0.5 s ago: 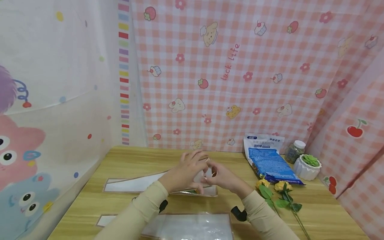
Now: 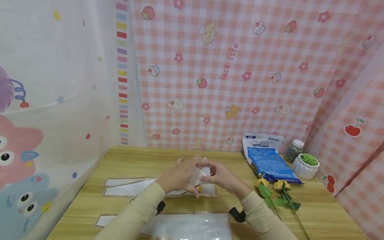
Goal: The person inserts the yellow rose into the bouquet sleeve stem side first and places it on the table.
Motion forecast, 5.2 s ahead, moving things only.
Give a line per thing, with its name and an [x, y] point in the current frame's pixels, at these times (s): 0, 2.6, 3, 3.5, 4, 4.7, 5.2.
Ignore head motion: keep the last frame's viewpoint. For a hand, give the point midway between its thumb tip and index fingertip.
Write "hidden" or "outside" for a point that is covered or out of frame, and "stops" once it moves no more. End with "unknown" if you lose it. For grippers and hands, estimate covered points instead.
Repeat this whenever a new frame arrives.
clear bouquet sleeve with gold trim: [155, 186] [164, 194] stops
yellow rose with large bloom: [292, 207] [293, 203] [291, 194] [287, 184] [283, 170] [276, 163] [275, 157]
right hand: [198, 170] [285, 196] [282, 181] [279, 169] [279, 155] [275, 147] [273, 146]

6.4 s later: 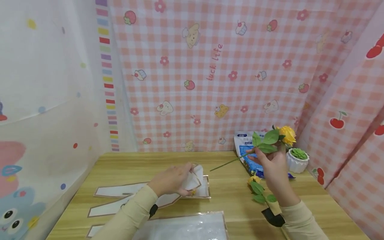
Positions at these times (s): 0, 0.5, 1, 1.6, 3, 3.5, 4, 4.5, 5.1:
yellow rose with large bloom: [254, 151] [248, 151] [242, 154] [237, 156] [217, 166] [209, 171] [202, 175] stops
right hand: [258, 138] [253, 140] [248, 142] [242, 143] [221, 154] [213, 159] [210, 162] [220, 156] [222, 157]

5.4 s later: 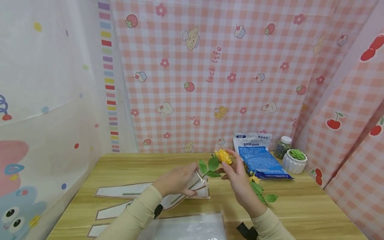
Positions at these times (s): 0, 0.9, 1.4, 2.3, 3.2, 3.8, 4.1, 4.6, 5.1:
clear bouquet sleeve with gold trim: [165, 201] [165, 201] [165, 201] [166, 198] [163, 194] [155, 188] [155, 187] [153, 186] [152, 186]
yellow rose with large bloom: [202, 176] [199, 179] [200, 178] [192, 180] [188, 183] [185, 183] [184, 182] [182, 182] [179, 182]
left hand: [197, 180] [197, 180] [196, 179] [198, 177] [197, 178] [196, 176] [196, 173] stops
right hand: [223, 154] [222, 158] [225, 158] [216, 162] [211, 167] [207, 170] [205, 171] [202, 172] [199, 173]

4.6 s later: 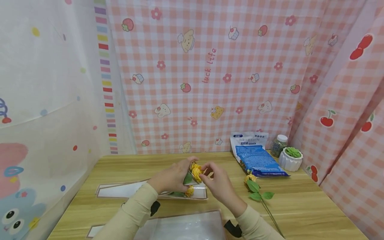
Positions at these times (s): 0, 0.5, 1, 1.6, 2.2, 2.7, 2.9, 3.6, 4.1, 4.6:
clear bouquet sleeve with gold trim: [151, 186] [150, 185] [150, 184] [150, 183] [157, 176] [162, 164] [161, 164] [160, 169] stops
yellow rose with large bloom: [179, 181] [177, 181] [175, 181] [171, 179] [168, 176] [171, 165] [169, 166] [166, 170] stops
left hand: [193, 171] [193, 170] [192, 170] [193, 170] [175, 167] [147, 165] [144, 163] [142, 163] [138, 164] [143, 187]
right hand: [200, 171] [196, 171] [192, 169] [187, 174] [194, 165] [202, 157] [201, 157] [200, 162] [207, 159] [213, 174]

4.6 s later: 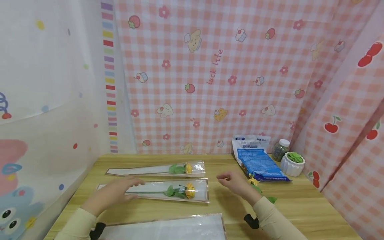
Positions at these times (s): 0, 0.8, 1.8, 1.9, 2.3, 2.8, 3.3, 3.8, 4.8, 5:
clear bouquet sleeve with gold trim: [163, 231] [163, 231] [162, 229] [162, 228] [162, 227] [162, 226] [163, 228] [162, 232] [152, 227] [152, 229]
left hand: [144, 188] [143, 222] [141, 225] [141, 225] [140, 225] [141, 225] [140, 225] [140, 226] [207, 222] [209, 222]
right hand: [215, 176] [216, 219] [215, 212] [215, 207] [214, 200] [215, 197] [215, 198] [207, 209] [195, 213] [196, 212]

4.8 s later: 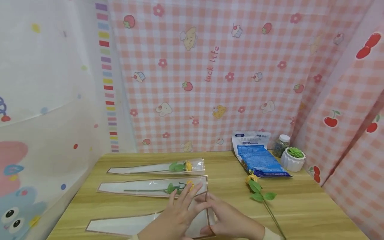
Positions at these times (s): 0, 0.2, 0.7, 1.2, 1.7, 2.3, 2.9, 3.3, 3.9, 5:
clear bouquet sleeve with gold trim: [151, 224] [151, 226] [148, 229] [152, 223] [150, 219] [150, 209] [144, 215] [141, 216] stops
left hand: [206, 218] [208, 219] [204, 221] [197, 219] [197, 213] [194, 206] [190, 206] [188, 205] [186, 206] [187, 208]
right hand: [194, 210] [195, 209] [194, 211] [192, 208] [197, 208] [193, 199] [217, 190] [252, 178] [259, 185] [263, 187]

